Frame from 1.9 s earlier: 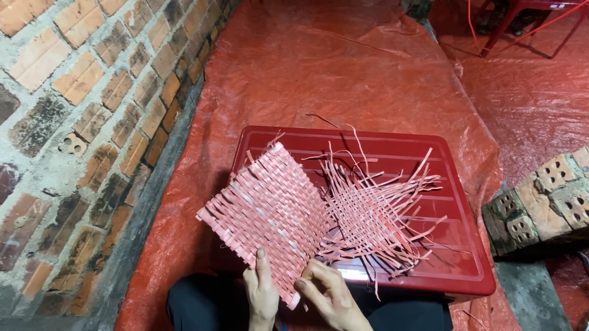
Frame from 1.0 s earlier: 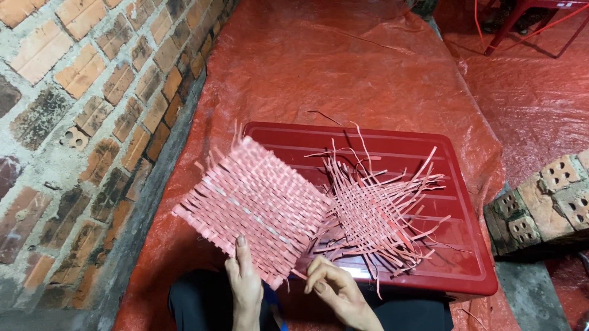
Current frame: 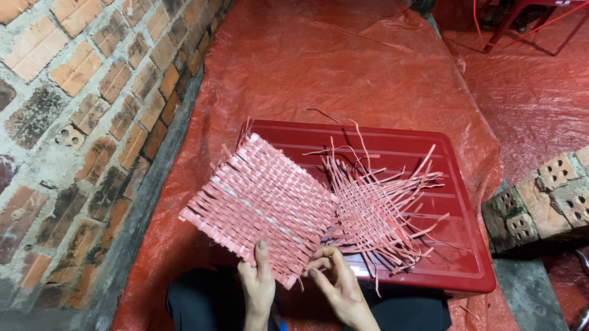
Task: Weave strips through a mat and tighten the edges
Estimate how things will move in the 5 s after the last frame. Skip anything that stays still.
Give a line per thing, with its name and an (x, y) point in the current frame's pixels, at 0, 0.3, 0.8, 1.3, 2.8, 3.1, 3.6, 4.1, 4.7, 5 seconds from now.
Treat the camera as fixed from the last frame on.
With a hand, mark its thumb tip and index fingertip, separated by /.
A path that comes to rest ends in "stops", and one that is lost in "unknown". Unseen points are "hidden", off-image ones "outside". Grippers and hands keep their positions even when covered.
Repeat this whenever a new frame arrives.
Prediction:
tightly woven pink square mat: (260, 210) (259, 208) (262, 210) (246, 211) (251, 210) (256, 213) (259, 212) (257, 213) (260, 207) (262, 209)
left hand: (264, 245)/(262, 283) (274, 245)/(281, 270) (281, 250)/(290, 279) (258, 242)/(256, 282) (269, 246)/(272, 247) (266, 244)/(274, 260) (246, 245)/(259, 251) (247, 243)/(246, 267) (251, 246)/(259, 254) (270, 252)/(253, 278)
right hand: (311, 270)/(315, 261) (313, 266)/(316, 253) (296, 273)/(301, 273) (300, 274)/(305, 278) (296, 275)/(301, 274) (296, 280)/(299, 279) (285, 285)/(292, 283) (287, 285)/(295, 281) (308, 265)/(313, 256) (309, 261)/(312, 250)

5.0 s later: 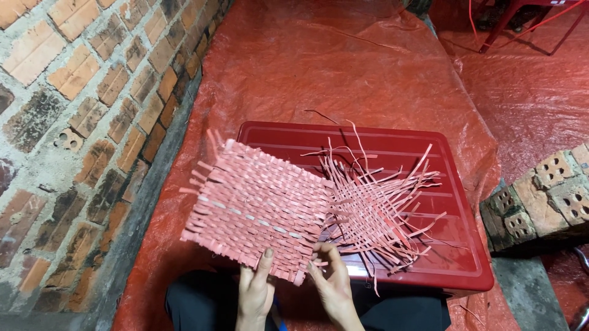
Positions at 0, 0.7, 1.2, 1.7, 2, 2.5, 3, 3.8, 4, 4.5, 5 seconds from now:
tightly woven pink square mat: (260, 211) (248, 213) (257, 213) (253, 211) (264, 213) (252, 213) (245, 213) (253, 212) (254, 214) (263, 214) (258, 214)
left hand: (268, 253)/(252, 280) (260, 252)/(258, 244) (270, 251)/(278, 243) (269, 253)/(282, 249) (266, 245)/(277, 235) (261, 248)/(261, 241) (268, 252)/(264, 240) (271, 255)/(266, 288) (280, 257)/(276, 290) (280, 258)/(279, 252) (279, 260)/(282, 291)
right hand: (307, 262)/(310, 251) (307, 262)/(305, 250) (316, 262)/(328, 241) (311, 257)/(311, 239) (310, 254)/(305, 244) (314, 256)/(315, 254) (317, 258)/(319, 254) (318, 259)/(316, 246) (304, 255)/(307, 244) (301, 260)/(309, 264) (305, 256)/(306, 250)

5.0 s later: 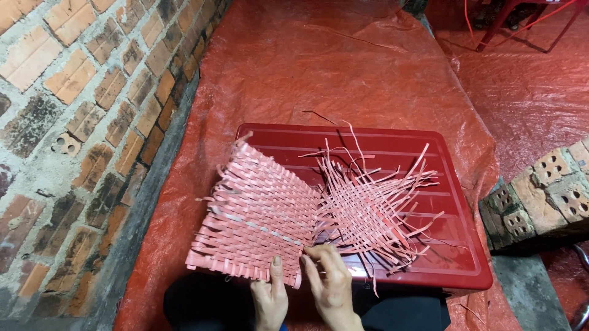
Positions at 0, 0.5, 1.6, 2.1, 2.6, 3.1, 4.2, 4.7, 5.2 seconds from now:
tightly woven pink square mat: (257, 217) (258, 218) (258, 221) (255, 222) (254, 221) (250, 219) (243, 216) (247, 223) (237, 225)
left hand: (279, 262)/(281, 293) (265, 256)/(266, 275) (267, 263)/(268, 286) (256, 258)/(257, 271) (254, 256)/(253, 256) (246, 252)/(243, 252) (258, 270)/(251, 290) (263, 273)/(263, 271) (244, 260)/(246, 280)
right hand: (305, 259)/(306, 252) (302, 270)/(308, 277) (302, 264)/(311, 271) (302, 270)/(307, 275) (306, 273)/(313, 282) (318, 285)/(303, 292) (320, 269)/(316, 260) (302, 260)/(305, 257) (297, 270)/(309, 276)

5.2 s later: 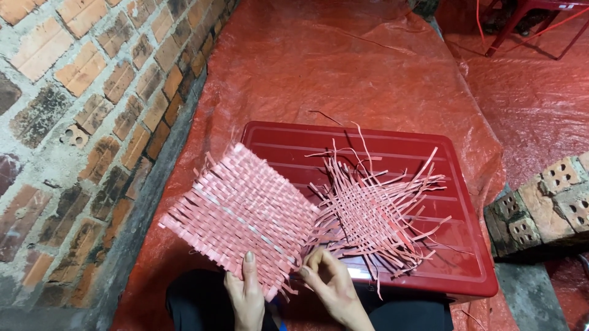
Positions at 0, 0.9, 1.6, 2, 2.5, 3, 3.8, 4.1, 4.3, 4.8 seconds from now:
left hand: (248, 256)/(249, 276) (261, 268)/(256, 259) (254, 266)/(258, 280) (258, 272)/(256, 286) (251, 265)/(256, 290) (242, 258)/(244, 260) (254, 267)/(254, 298) (253, 264)/(252, 288) (253, 263)/(252, 289) (246, 261)/(248, 260)
right hand: (301, 268)/(313, 274) (301, 263)/(308, 263) (306, 260)/(308, 243) (305, 257)/(309, 258) (308, 261)/(311, 264) (309, 262)/(307, 263) (311, 259)/(310, 256) (319, 259)/(314, 256) (321, 256)/(314, 254) (321, 251)/(320, 243)

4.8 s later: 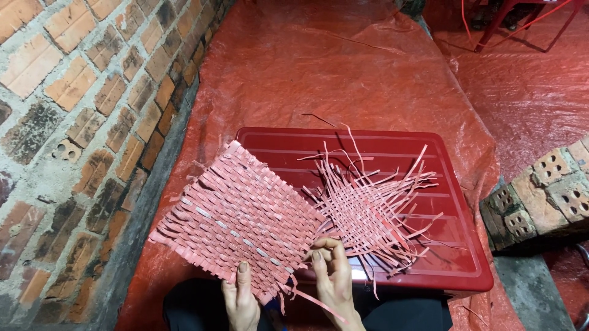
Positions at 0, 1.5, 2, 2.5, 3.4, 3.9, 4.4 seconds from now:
tightly woven pink square mat: (240, 222) (256, 226) (256, 203) (229, 221) (229, 230) (251, 240) (232, 231)
left hand: (241, 268)/(244, 266) (225, 272)/(238, 260) (285, 293)/(271, 280) (275, 261)/(274, 250) (281, 319)/(273, 299) unknown
right hand: (314, 254)/(313, 246) (318, 246)/(313, 236) (312, 247)/(293, 236) (305, 259)/(310, 235) (297, 256)/(300, 248) (305, 254)/(304, 250) (292, 258)/(305, 260)

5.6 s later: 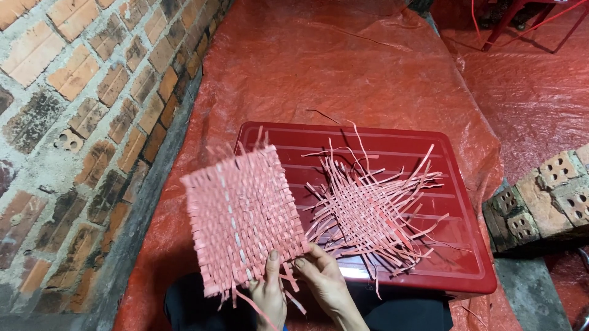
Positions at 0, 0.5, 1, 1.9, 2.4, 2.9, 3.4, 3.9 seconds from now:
left hand: (274, 255)/(274, 276) (282, 273)/(280, 258) (287, 260)/(284, 268) (271, 260)/(273, 255) (279, 255)/(283, 258) (279, 257)/(285, 261) unknown
right hand: (296, 263)/(294, 248) (308, 258)/(317, 247) (296, 260)/(300, 249) (290, 257)/(293, 262) (301, 253)/(301, 249) (296, 259)/(299, 254) (302, 254)/(309, 251) (303, 255)/(306, 253)

